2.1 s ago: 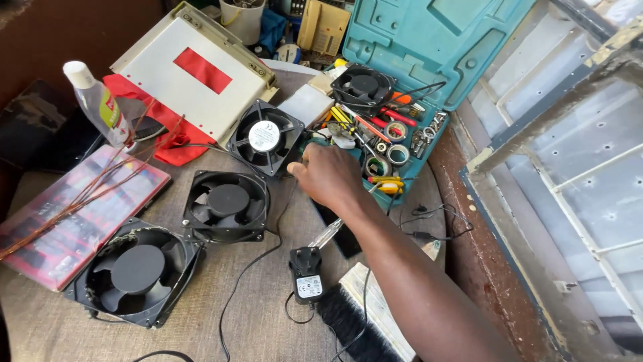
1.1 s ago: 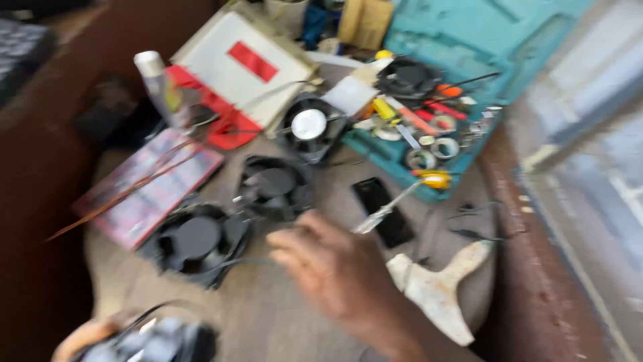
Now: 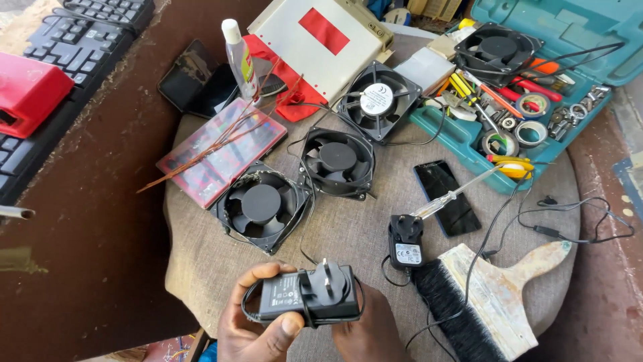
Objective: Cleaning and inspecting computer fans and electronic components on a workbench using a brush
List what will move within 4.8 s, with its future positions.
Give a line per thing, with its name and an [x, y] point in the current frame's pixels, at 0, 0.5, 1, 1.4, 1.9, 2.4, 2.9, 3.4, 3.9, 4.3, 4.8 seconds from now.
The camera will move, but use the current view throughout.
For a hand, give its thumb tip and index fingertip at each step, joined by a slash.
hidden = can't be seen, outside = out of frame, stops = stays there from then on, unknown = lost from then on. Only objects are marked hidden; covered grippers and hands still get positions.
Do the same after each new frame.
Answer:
large black power adapter with cord: [306, 296] [339, 317] [348, 332] [303, 305] [285, 267] [306, 288] [309, 312] [300, 326] [286, 281] [288, 303] [303, 312]
left hand: [298, 318]/[276, 268] [326, 352]/[307, 284] outside/[314, 297] [284, 347]/[260, 279] [290, 296]/[247, 259] [314, 315]/[282, 264] [308, 343]/[292, 281] outside/[267, 290] [294, 306]/[253, 268] [295, 331]/[274, 273] [295, 345]/[282, 281]
right hand: [332, 297]/[324, 289] [329, 292]/[326, 271] [349, 247]/[341, 237] [328, 299]/[320, 274] [308, 330]/[311, 325] [331, 331]/[347, 331] [301, 279]/[308, 264] [309, 282]/[305, 274] [306, 343]/[324, 345] [312, 307]/[312, 296] [303, 268]/[301, 259]

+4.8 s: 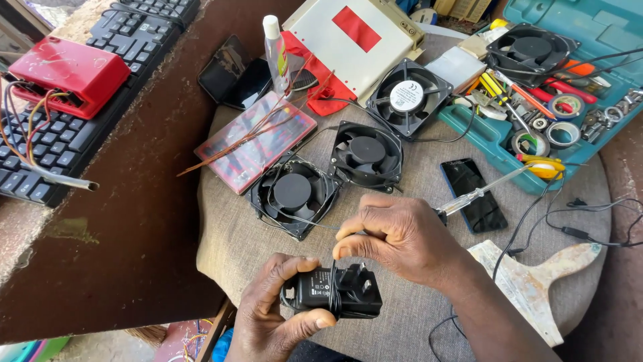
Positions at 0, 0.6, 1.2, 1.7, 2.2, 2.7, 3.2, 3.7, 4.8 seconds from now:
large black power adapter with cord: [337, 292] [324, 290] [336, 268] [344, 280] [339, 282] [351, 279] [372, 266] [376, 268] [364, 260]
left hand: [329, 321]/[316, 263] [305, 288]/[311, 276] [342, 289]/[310, 248] [356, 296]/[329, 251] [353, 299]/[333, 247] [362, 308]/[338, 221] [378, 308]/[355, 250] [375, 313]/[359, 244] [378, 276]/[352, 236]
right hand: [338, 250]/[335, 243] [353, 262]/[352, 263] [342, 305]/[334, 285] [332, 314]/[346, 318] [353, 307]/[364, 329] [362, 313]/[370, 267] [377, 292]/[388, 269] [377, 293]/[384, 296] [383, 321]/[375, 305]

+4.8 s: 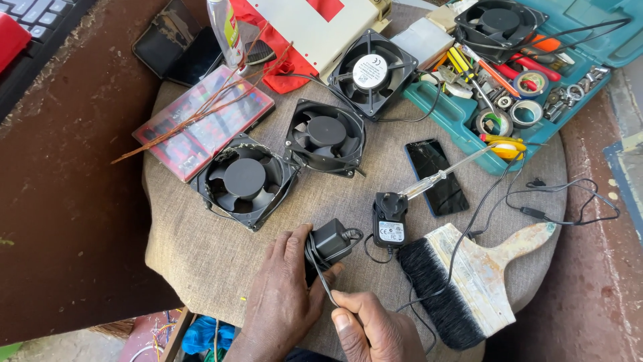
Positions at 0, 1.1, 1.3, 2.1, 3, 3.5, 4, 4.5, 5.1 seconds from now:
large black power adapter with cord: [323, 250] [316, 281] [316, 283] [303, 322] [289, 257] [284, 290] [287, 295] [284, 264] [301, 258]
left hand: [338, 267]/[311, 225] [307, 298]/[328, 272] [309, 294]/[328, 278] [310, 355]/[309, 312] [302, 282]/[283, 224] [271, 292]/[279, 280] [291, 317]/[267, 290] [278, 260]/[293, 253] [301, 258]/[303, 239]
right hand: [340, 314]/[334, 297] [353, 321]/[343, 329] [359, 321]/[349, 332] [317, 281]/[327, 273] [318, 309]/[307, 276] [322, 323]/[309, 322] [289, 273]/[310, 259] [331, 294]/[319, 271] [359, 265]/[356, 240]

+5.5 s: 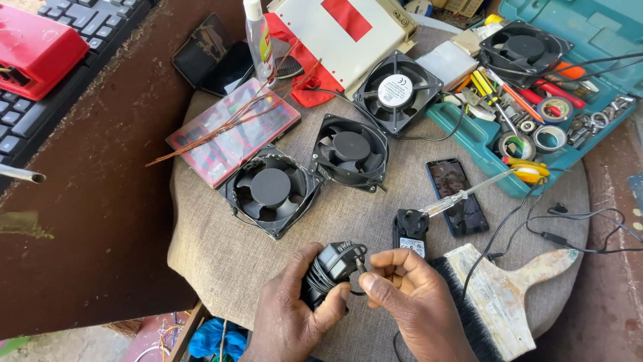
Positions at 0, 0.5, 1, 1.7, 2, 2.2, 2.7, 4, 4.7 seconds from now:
large black power adapter with cord: [330, 274] [328, 276] [320, 282] [323, 280] [326, 290] [315, 283] [315, 280] [356, 253] [341, 144]
left hand: [344, 288]/[326, 250] [340, 288]/[328, 255] [324, 278]/[333, 263] [324, 275]/[336, 267] [322, 276]/[338, 275] [310, 267]/[329, 266] [306, 263]/[325, 272] [264, 235]/[329, 239] [288, 281]/[297, 263]
right hand: [367, 280]/[372, 264] [375, 273]/[391, 268] [349, 292]/[353, 275] [353, 282]/[343, 238] [362, 266]/[343, 245] [365, 270]/[351, 258] [346, 303]/[347, 296] [359, 289]/[370, 227] [333, 166]/[347, 128]

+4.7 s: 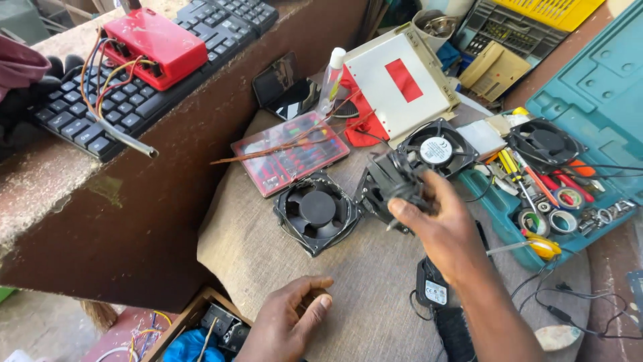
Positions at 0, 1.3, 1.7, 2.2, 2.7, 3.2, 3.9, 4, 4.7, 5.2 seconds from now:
large black power adapter with cord: [399, 188] [363, 140] stops
small black power adapter with white label: [433, 283] [433, 283] [433, 283] [433, 283] [429, 296] [361, 314] [373, 304] [370, 309] [385, 298] [358, 302]
black cooling fan with plain hub: [375, 196] [375, 196] [384, 191] [395, 199] [399, 203] stops
left hand: [329, 298]/[333, 285] [381, 243]/[388, 208] [379, 207]/[394, 189] [392, 215]/[403, 204] [422, 287]/[421, 264] [362, 299]/[379, 281] [368, 304]/[360, 277] [366, 305]/[367, 291] [371, 306]/[367, 278] [358, 291]/[363, 280]
right hand: [393, 205]/[404, 176] [577, 240]/[563, 223] [611, 287]/[590, 262] [523, 302]/[516, 281] [418, 299]/[450, 264] [389, 343]/[376, 293] [386, 319]/[382, 306] [386, 317]/[381, 302] [391, 316]/[381, 303] [358, 343]/[353, 323]

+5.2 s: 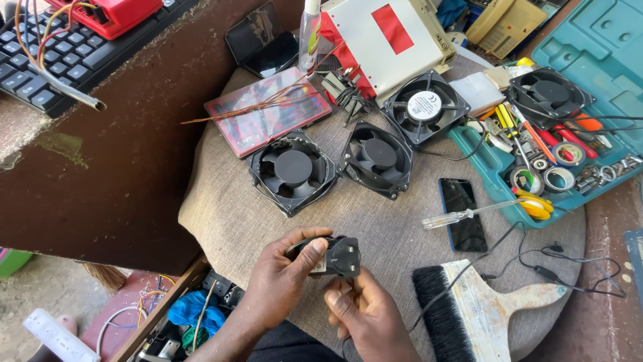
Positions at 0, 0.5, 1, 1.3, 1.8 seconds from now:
small black power adapter with white label: [332, 257] [321, 242] [294, 227] [302, 246] [308, 279]
left hand: [324, 244]/[333, 235] [313, 234]/[316, 224] [286, 223]/[284, 209] [299, 240]/[300, 226] [295, 269]/[303, 256]
right hand: [329, 295]/[327, 278] [318, 315]/[333, 309] outside/[319, 306] [344, 291]/[305, 269] [329, 183]/[331, 178]

